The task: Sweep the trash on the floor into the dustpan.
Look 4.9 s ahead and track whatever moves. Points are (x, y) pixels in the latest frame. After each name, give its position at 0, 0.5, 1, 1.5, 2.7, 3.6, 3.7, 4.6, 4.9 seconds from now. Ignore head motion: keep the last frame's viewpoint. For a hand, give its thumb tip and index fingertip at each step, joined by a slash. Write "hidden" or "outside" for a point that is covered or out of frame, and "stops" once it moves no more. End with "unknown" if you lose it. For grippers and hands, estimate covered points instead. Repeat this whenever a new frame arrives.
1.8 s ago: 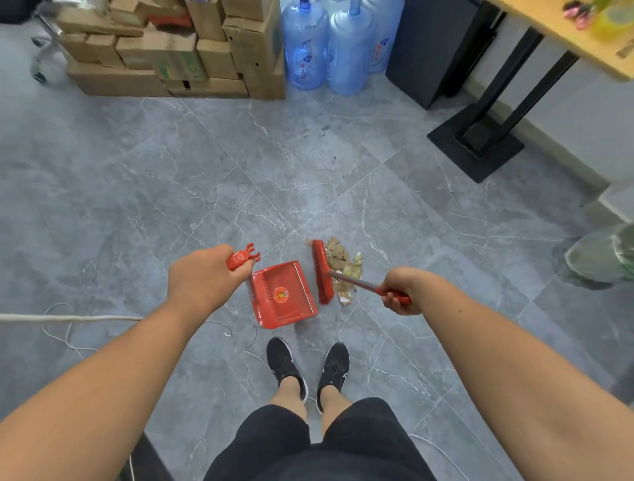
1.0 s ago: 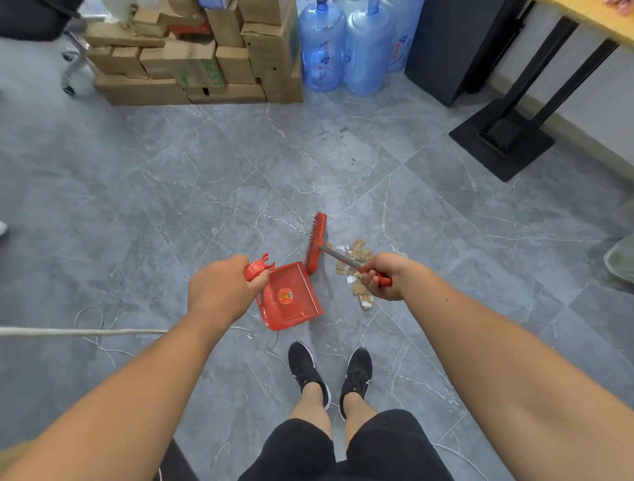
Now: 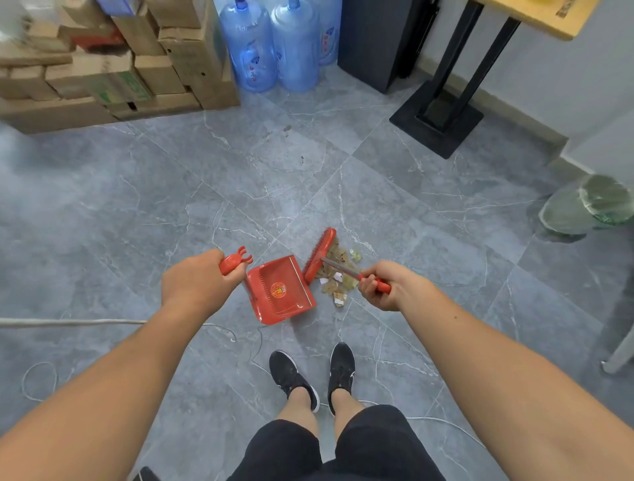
red broom with metal handle: (328, 261) (324, 228) (338, 220) (358, 227) (339, 269) (312, 302) stops
red long-handled dustpan: (278, 290) (272, 293) (286, 289) (289, 295) (277, 299) (267, 312) stops
pile of cardboard and paper scraps: (340, 275) (340, 275) (340, 275) (340, 275) (340, 275) (288, 309) (286, 310) (290, 315) (288, 315)
left hand: (242, 258)/(218, 277) (243, 256)/(221, 275) (256, 260)/(233, 275) (264, 276)/(240, 292) (258, 288)/(238, 304) (248, 303)/(228, 320) (246, 305)/(226, 322) (235, 310)/(216, 318) (224, 312)/(214, 307)
right hand: (360, 281)/(361, 280) (356, 252)/(354, 255) (371, 262)/(369, 262) (394, 280)/(391, 281) (351, 337)/(349, 338) (347, 386)/(344, 387) (347, 384)/(342, 383) (348, 352)/(345, 354) (344, 348)/(342, 351)

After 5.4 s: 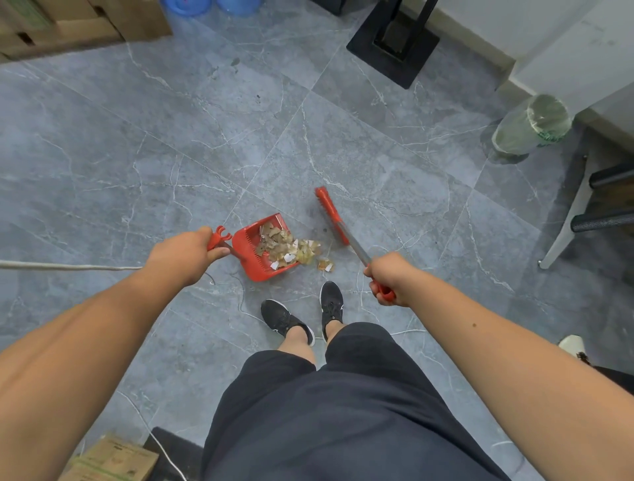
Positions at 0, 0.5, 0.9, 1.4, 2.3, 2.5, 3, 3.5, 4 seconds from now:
red broom with metal handle: (344, 229) (328, 255) (279, 252) (267, 247) (289, 260) (296, 263) (360, 246) (464, 223) (596, 208)
red long-handled dustpan: (263, 247) (256, 247) (249, 247) (247, 246) (259, 248) (263, 249) (310, 237) (418, 205) (566, 156)
pile of cardboard and paper scraps: (287, 248) (281, 249) (257, 245) (252, 246) (266, 247) (268, 249) (314, 237) (415, 206) (550, 159)
left hand: (228, 246)/(205, 249) (224, 248)/(201, 247) (231, 244)/(210, 242) (227, 246)/(208, 245) (231, 246)/(213, 258) (228, 249)/(211, 260) (256, 238)/(241, 249) (368, 189)/(353, 202) (527, 118)/(509, 133)
right hand: (374, 274)/(367, 276) (324, 300)/(316, 292) (281, 306)/(276, 302) (290, 316)/(284, 313) (308, 332)/(301, 328) (327, 340)/(323, 332) (383, 315)/(377, 313) (476, 295)/(471, 291) (577, 275)/(588, 269)

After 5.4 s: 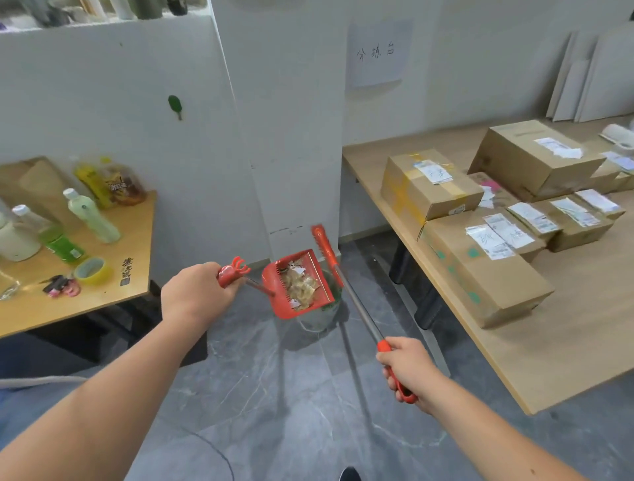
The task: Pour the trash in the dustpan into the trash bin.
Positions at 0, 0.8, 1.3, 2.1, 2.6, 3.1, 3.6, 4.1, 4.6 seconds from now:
red broom with metal handle: (352, 294) (331, 276) (327, 277) (325, 278) (327, 276) (325, 279) (325, 277) (326, 276) (332, 275)
red long-handled dustpan: (293, 285) (280, 244) (282, 243) (281, 245) (287, 244) (284, 246) (286, 241) (290, 235) (294, 233)
pile of cardboard and paper scraps: (300, 285) (288, 250) (290, 250) (293, 258) (299, 257) (297, 261) (299, 260) (302, 258) (312, 271)
left hand: (242, 274)/(218, 291) (256, 264)/(237, 264) (261, 267)/(254, 268) (257, 275)/(255, 275) (254, 286)/(257, 278) (253, 289)/(256, 284) (251, 281)/(256, 277) (260, 268)/(265, 265) (260, 270)/(265, 265)
right hand: (385, 361)/(381, 358) (347, 335)/(344, 330) (340, 337)/(340, 332) (335, 337)/(333, 333) (334, 338)/(335, 330) (334, 339)/(334, 333) (331, 334)/(330, 328) (331, 333)/(330, 326) (335, 332)/(335, 323)

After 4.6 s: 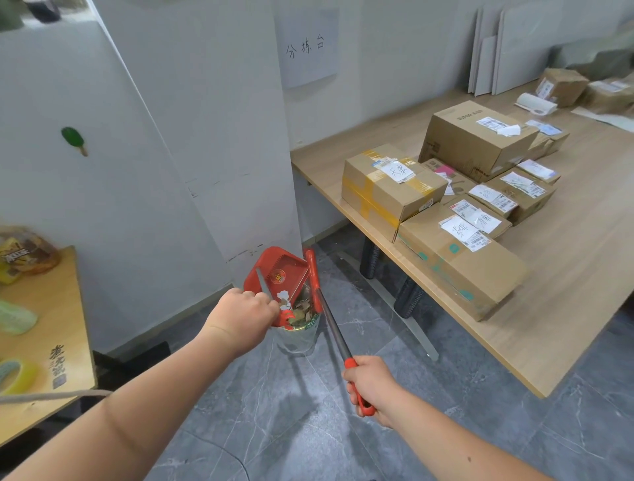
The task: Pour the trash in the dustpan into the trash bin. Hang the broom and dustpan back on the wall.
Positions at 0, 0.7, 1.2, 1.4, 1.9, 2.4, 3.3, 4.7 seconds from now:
red broom with metal handle: (329, 315) (329, 315) (353, 307) (352, 309) (338, 318) (330, 316) (351, 311) (178, 282)
red long-handled dustpan: (275, 279) (272, 277) (281, 280) (286, 283) (281, 296) (270, 298) (293, 281) (172, 349)
left hand: (244, 333)/(251, 328) (228, 331)/(236, 324) (237, 328)/(237, 322) (247, 326)/(239, 321) (243, 290)/(227, 300) (230, 288)/(209, 303) (285, 332)/(287, 332) (98, 252)/(58, 270)
right hand: (351, 382)/(348, 372) (356, 383)/(357, 378) (382, 376)/(381, 369) (385, 379)/(385, 371) (371, 381)/(370, 374) (367, 377)/(367, 370) (379, 369)/(384, 360) (150, 208)/(167, 246)

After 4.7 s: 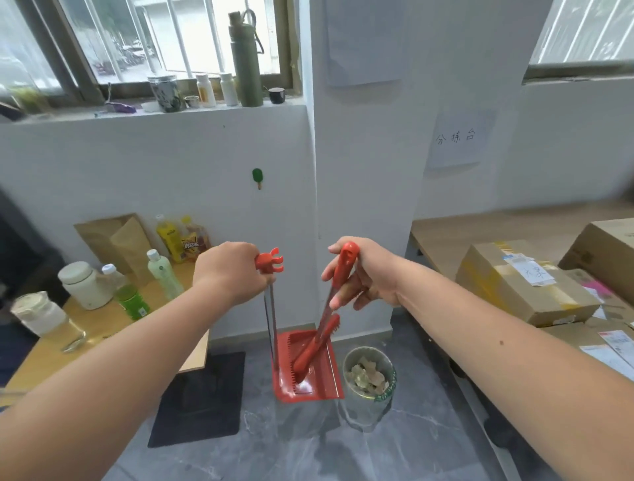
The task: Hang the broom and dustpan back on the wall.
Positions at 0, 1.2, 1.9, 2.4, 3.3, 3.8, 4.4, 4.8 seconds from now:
red broom with metal handle: (326, 312) (297, 223) (257, 197) (232, 183) (245, 200) (257, 216) (262, 231) (265, 237)
red long-handled dustpan: (297, 365) (257, 265) (236, 236) (218, 225) (235, 238) (248, 244) (253, 256) (256, 262)
left hand: (275, 269)/(250, 273) (259, 194)/(244, 194) (243, 165)/(233, 168) (234, 157)/(219, 159) (254, 179)/(237, 183) (264, 204)/(251, 209) (267, 221)/(258, 225) (269, 226)/(262, 230)
right hand: (329, 251)/(325, 281) (276, 161)/(282, 170) (237, 131)/(239, 136) (216, 108)/(220, 114) (237, 142)/(238, 146) (248, 177)/(249, 177) (256, 195)/(257, 199) (259, 202)/(259, 208)

